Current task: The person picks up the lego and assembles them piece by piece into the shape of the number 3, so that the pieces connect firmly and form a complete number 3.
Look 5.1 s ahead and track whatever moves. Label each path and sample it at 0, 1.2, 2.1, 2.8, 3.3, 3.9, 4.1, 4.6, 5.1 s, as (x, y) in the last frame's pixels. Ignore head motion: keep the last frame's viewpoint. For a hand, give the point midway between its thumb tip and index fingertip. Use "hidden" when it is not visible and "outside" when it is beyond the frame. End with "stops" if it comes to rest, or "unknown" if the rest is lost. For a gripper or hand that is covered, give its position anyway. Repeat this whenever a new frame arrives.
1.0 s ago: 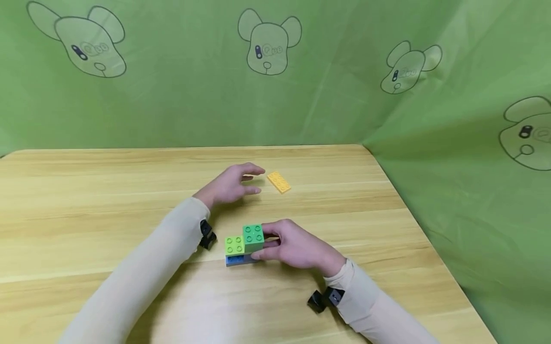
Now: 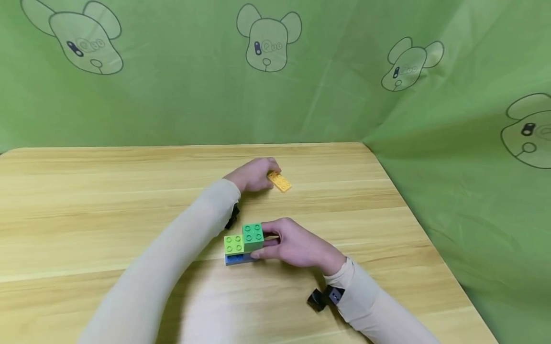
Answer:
flat yellow lego plate: (279, 181) (247, 182) (234, 186) (233, 194) (231, 200) (225, 204) (223, 207) (222, 201) (222, 202)
left hand: (290, 179) (256, 184) (243, 188) (242, 195) (241, 200) (233, 206) (230, 207) stops

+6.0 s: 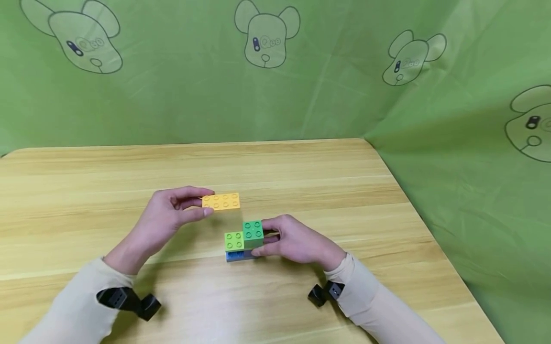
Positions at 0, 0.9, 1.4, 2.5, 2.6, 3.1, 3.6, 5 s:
flat yellow lego plate: (221, 202) (226, 210) (230, 215) (242, 226) stops
left hand: (226, 202) (231, 212) (235, 217) (247, 228) (249, 228) stops
right hand: (264, 247) (264, 245) (263, 245) (263, 243) (263, 243) (263, 244) (263, 244) (269, 226)

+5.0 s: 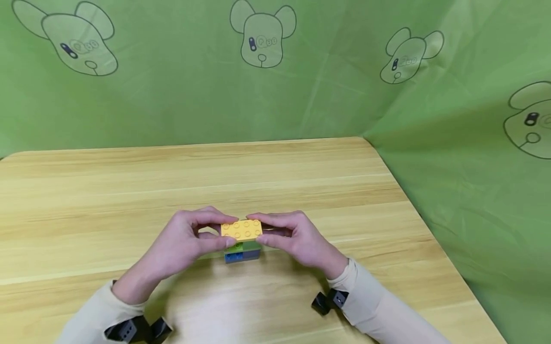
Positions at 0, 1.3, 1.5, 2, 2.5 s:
flat yellow lego plate: (242, 230) (239, 220) (237, 205) (235, 187) (233, 179)
green and blue lego stack: (243, 250) (240, 246) (240, 238) (240, 225) (237, 211)
left hand: (250, 231) (239, 236) (237, 228) (236, 215) (234, 203)
right hand: (267, 227) (265, 218) (263, 205) (262, 187) (264, 189)

